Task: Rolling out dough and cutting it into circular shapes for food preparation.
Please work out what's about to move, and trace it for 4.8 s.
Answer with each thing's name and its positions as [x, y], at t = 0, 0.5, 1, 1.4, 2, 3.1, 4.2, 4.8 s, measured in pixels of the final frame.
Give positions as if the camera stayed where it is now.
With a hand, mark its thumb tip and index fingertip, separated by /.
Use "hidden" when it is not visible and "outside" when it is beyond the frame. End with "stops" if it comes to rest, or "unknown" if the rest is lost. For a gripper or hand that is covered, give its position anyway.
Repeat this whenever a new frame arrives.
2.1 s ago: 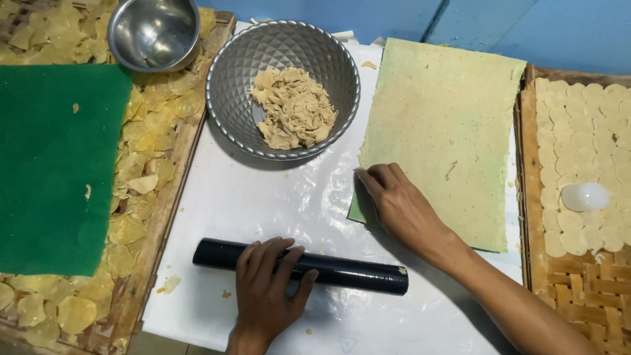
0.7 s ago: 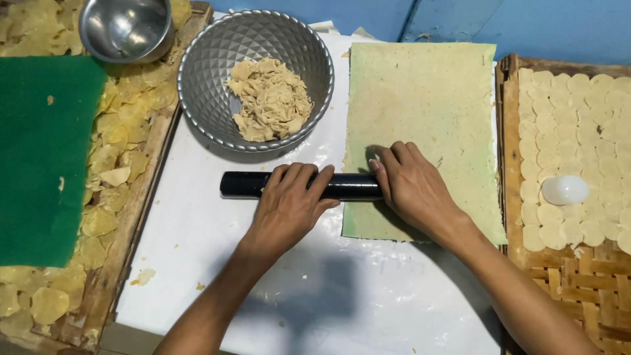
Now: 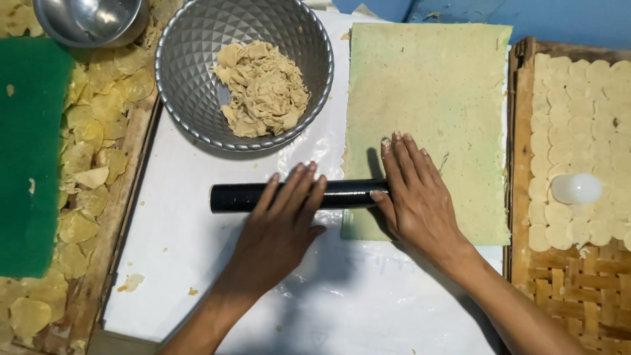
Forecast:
black rolling pin: [317, 195] [344, 169] [389, 163] [392, 192] [392, 230] [412, 220] [408, 174] [413, 171]
left hand: [326, 227]/[326, 175] [306, 197]/[291, 162] [344, 168]/[328, 137] [345, 229]/[335, 177] [332, 245]/[332, 218] [363, 251]/[344, 196] [357, 191]/[336, 185] [354, 192]/[332, 196]
right hand: [368, 193]/[383, 145] [397, 166]/[413, 116] [364, 134]/[379, 98] [369, 202]/[386, 154] [384, 255]/[394, 221] [379, 227]/[389, 178] [305, 104]/[309, 74] [278, 97]/[283, 87]

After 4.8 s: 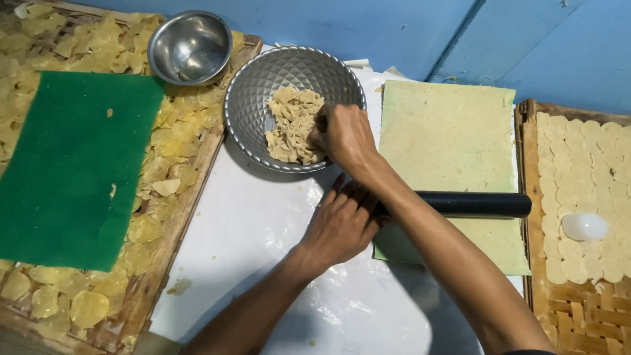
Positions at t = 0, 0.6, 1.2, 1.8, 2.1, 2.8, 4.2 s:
black rolling pin: [432, 204] [436, 211] [432, 209] [433, 218] [438, 224] [435, 221] [434, 262]
left hand: [380, 219]/[358, 223] [368, 209]/[369, 198] [368, 207]/[375, 191] [376, 234]/[381, 201] [383, 236]/[386, 209] [389, 235]/[379, 192] [383, 283]/[372, 226]
right hand: [316, 137]/[319, 130] [377, 180]/[376, 171] [405, 264]/[382, 234] [407, 256]/[398, 224] [414, 216]/[420, 194] [405, 217]/[421, 180] [416, 278]/[437, 234]

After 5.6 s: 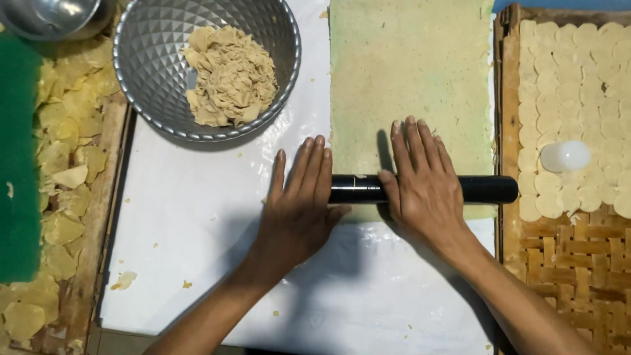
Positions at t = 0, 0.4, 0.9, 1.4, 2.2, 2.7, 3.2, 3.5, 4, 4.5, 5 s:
black rolling pin: [404, 189] [406, 245] [396, 268] [349, 286] [174, 217] [153, 215] stops
dough sheet on green mat: [412, 104] [412, 104] [412, 104] [412, 104] [412, 104] [412, 104] [412, 104] [419, 115] [401, 206] [405, 213] [405, 213]
small white plastic cutter cup: [565, 156] [565, 156] [565, 156] [565, 156] [565, 156] [547, 161] [508, 68] outside [358, 105] [324, 125] [317, 119]
left hand: [355, 206]/[331, 149] [345, 286]/[329, 263] [309, 255]/[319, 254] [277, 251]/[293, 243] [197, 284]/[156, 281] [253, 204]/[262, 200] [318, 118]/[309, 102] [303, 116]/[301, 101] [298, 129]/[303, 98] [307, 140]/[317, 110] [305, 139]/[311, 108]
right hand: [378, 172]/[394, 128] [385, 283]/[412, 249] [365, 288]/[367, 233] [346, 273]/[343, 275] [248, 101]/[249, 90] [531, 161]/[554, 134] [477, 68]/[512, 63] [379, 0]/outside [356, 111]/[372, 92] [332, 141]/[343, 110] [320, 133]/[340, 118]

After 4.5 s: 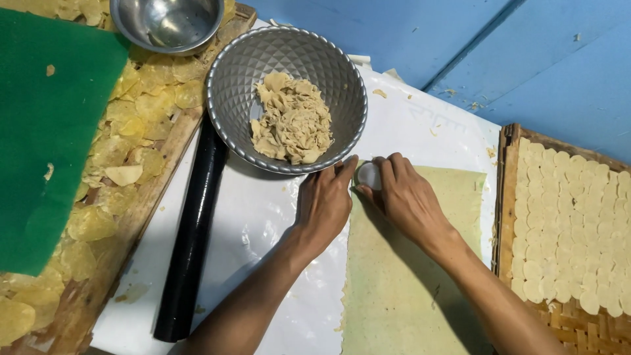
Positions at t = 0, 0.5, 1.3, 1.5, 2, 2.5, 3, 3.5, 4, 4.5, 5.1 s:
small white plastic cutter cup: [370, 176] [364, 165] [415, 177] [409, 176] [396, 169] [415, 172] [426, 172] [426, 167] [455, 176] [452, 169] [483, 181]
right hand: [363, 189]/[377, 165] [354, 180]/[371, 170] [396, 190]/[407, 165] [390, 189]/[402, 164] [377, 179]/[389, 168] [390, 184]/[396, 167] [404, 185]/[415, 166] [402, 178]/[408, 165] [428, 189]/[441, 170] [428, 180]/[436, 170] [455, 190]/[468, 173]

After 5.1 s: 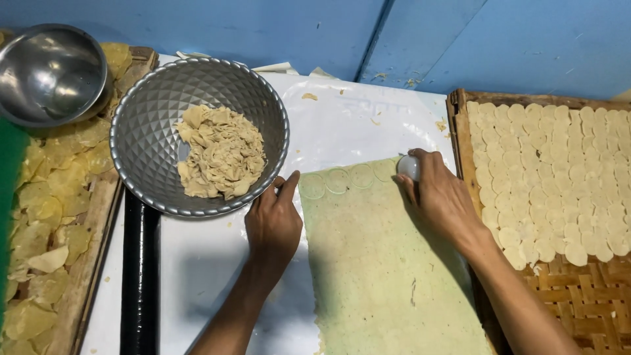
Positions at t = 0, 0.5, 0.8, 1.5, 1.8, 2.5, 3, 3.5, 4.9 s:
small white plastic cutter cup: [409, 168] [400, 162] [434, 159] [423, 158] [425, 159] [313, 207] [306, 204] [336, 203] [360, 202]
right hand: [402, 176]/[413, 155] [392, 170]/[403, 163] [425, 164]/[435, 151] [414, 167]/[429, 160] [418, 167]/[430, 160] [306, 222]/[313, 195] [306, 219]/[310, 194] [329, 216]/[339, 189] [350, 213]/[363, 190]

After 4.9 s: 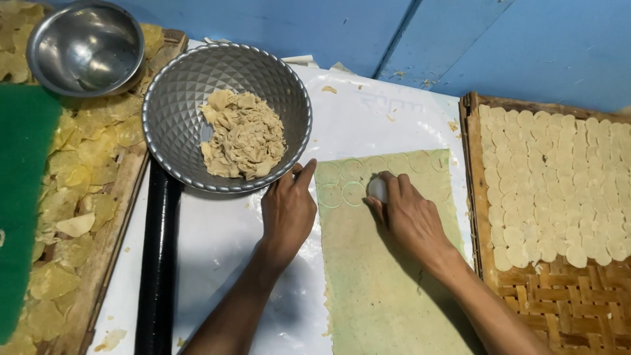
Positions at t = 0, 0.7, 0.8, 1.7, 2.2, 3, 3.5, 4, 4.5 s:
small white plastic cutter cup: [379, 189] [373, 184] [375, 187] [397, 179] [428, 182] [421, 181] [435, 178] [444, 179] [441, 180]
right hand: [369, 199]/[382, 177] [365, 193]/[375, 176] [363, 192]/[372, 176] [386, 188]/[398, 172] [419, 191]/[431, 173] [412, 186]/[420, 173] [430, 188]/[435, 170] [435, 186]/[447, 176] [433, 188]/[444, 178]

